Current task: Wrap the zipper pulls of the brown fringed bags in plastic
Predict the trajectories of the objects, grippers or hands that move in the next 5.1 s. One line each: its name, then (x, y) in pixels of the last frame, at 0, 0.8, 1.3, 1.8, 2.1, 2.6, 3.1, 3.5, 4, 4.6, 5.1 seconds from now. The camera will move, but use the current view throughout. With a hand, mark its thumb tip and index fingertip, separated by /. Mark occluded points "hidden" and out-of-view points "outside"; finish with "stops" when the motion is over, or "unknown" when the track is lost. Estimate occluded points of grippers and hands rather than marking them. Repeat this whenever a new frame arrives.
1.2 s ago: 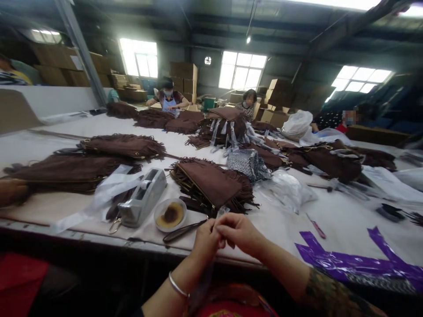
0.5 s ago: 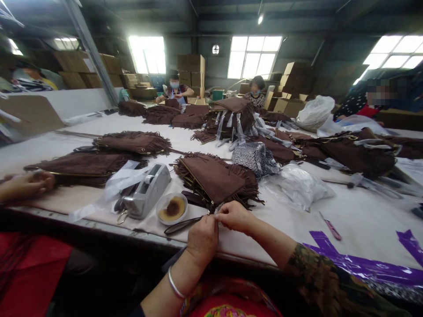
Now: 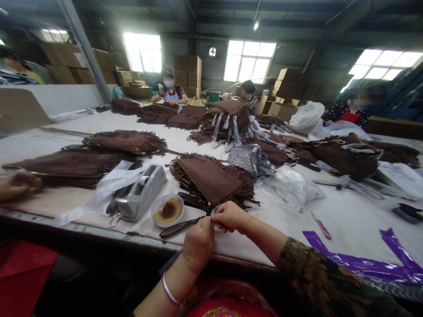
long clear plastic sleeve: (213, 216) (220, 257) (225, 260) (222, 264) (224, 262) (227, 264) (225, 262) (232, 259) (268, 253) (271, 277) (271, 277)
left hand: (211, 225)/(213, 224) (220, 223)/(219, 222) (225, 224)/(225, 218) (221, 228)/(223, 215) (219, 224)/(222, 228) (223, 224)/(220, 229) (221, 230)/(223, 235) (228, 250)/(236, 240) (221, 210)/(223, 216) (228, 214)/(229, 218) (219, 211)/(219, 217)
right hand: (214, 221)/(217, 225) (221, 226)/(219, 227) (219, 225)/(218, 225) (223, 227)/(224, 233) (225, 229)/(224, 233) (228, 230)/(225, 232) (225, 229)/(227, 237) (229, 228)/(229, 234) (242, 210)/(239, 213) (221, 228)/(224, 237) (266, 192)/(265, 196)

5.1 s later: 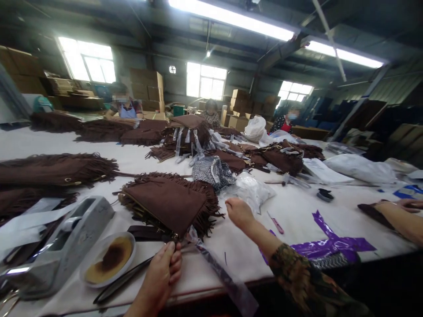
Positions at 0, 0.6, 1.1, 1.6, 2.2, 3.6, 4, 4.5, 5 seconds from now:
small clear plastic bag: hidden (236, 194) (214, 221) (190, 255) (190, 259) (193, 267) (189, 258) (191, 269) (186, 279)
left hand: (177, 243)/(180, 249) (175, 242)/(180, 247) (175, 247)/(181, 249) (183, 256)/(180, 258) (184, 257)/(179, 261) (188, 265)/(185, 261) (183, 260)/(179, 262) (183, 259)/(180, 263) (175, 254)/(181, 260)
right hand: (226, 206)/(226, 211) (243, 202)/(242, 203) (218, 213)/(218, 217) (195, 247)/(199, 246) (190, 249)/(194, 262) (196, 241)/(199, 245) (205, 271)/(196, 256) (199, 261)/(199, 268) (191, 280)/(199, 285)

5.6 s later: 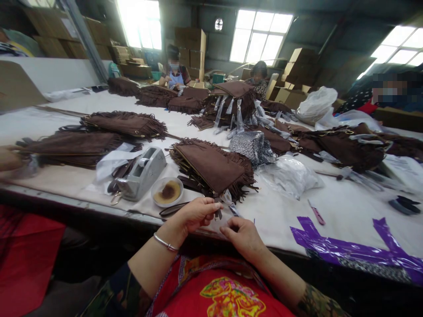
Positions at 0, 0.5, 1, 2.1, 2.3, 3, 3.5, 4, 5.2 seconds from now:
small clear plastic bag: (220, 225) (223, 226) (225, 230) (214, 216) (213, 214) (210, 199) (209, 194) (209, 195) hidden
left hand: (224, 206)/(221, 211) (222, 201)/(219, 207) (221, 201)/(218, 207) (211, 207)/(211, 211) (211, 206)/(207, 214) (211, 192)/(210, 202) (213, 192)/(210, 199) (209, 199)/(210, 202) (172, 196)/(161, 201)
right hand: (223, 229)/(229, 235) (223, 228)/(229, 234) (220, 224)/(226, 232) (216, 205)/(217, 210) (216, 204)/(217, 212) (212, 203)/(210, 208) (215, 197)/(213, 196) (210, 194)/(207, 191) (179, 193)/(174, 194)

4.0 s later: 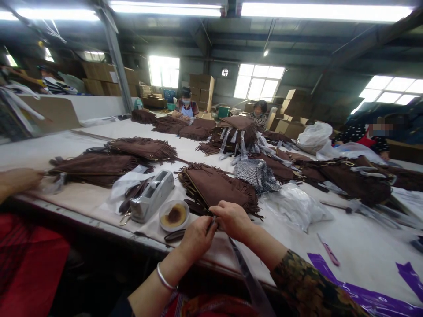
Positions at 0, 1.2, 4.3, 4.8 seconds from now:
small clear plastic bag: (215, 220) hidden hidden (213, 232)
left hand: (215, 224)/(216, 227) (181, 218)/(171, 223) unknown
right hand: (217, 219)/(214, 216) (188, 216)/(184, 217) (197, 231)/(199, 237) (216, 231)/(218, 239)

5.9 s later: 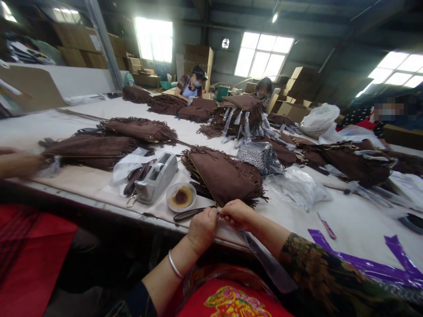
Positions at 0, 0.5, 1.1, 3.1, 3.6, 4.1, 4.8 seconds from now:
brown fringed bag: (223, 176) (223, 176) (223, 176) (247, 180) (237, 97) (243, 103) (243, 103)
long clear plastic sleeve: (262, 255) (262, 255) hidden (298, 190) hidden hidden hidden
small clear plastic bag: (219, 212) (220, 216) (223, 215) (294, 196) hidden hidden hidden
left hand: (216, 216)/(215, 216) (220, 214)/(220, 223) (223, 217)/(224, 224) (288, 147)/(281, 146) (262, 106)/(255, 108) (218, 197)/(218, 199) (206, 188)/(206, 184)
right hand: (218, 212)/(222, 216) (223, 217)/(222, 221) (225, 220)/(224, 226) unknown

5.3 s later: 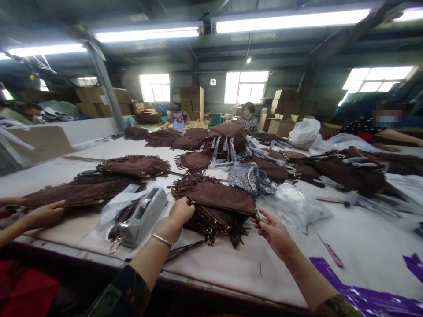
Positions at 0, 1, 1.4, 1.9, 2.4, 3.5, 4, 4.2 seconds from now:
brown fringed bag: (221, 197) (231, 201) (232, 211) (233, 217) (207, 205) (211, 207) (212, 208) (210, 203)
left hand: (193, 205)/(191, 206) (209, 209)/(208, 208) (239, 238)/(241, 227) (244, 291)/(248, 278) (244, 230)/(243, 227) (158, 238)/(165, 231) (125, 219)/(123, 220) (112, 208)/(109, 211)
right hand: (258, 221)/(258, 209) (273, 218)/(280, 216) (251, 222)/(242, 228) (242, 213)/(239, 205) (234, 203)/(236, 208) unknown

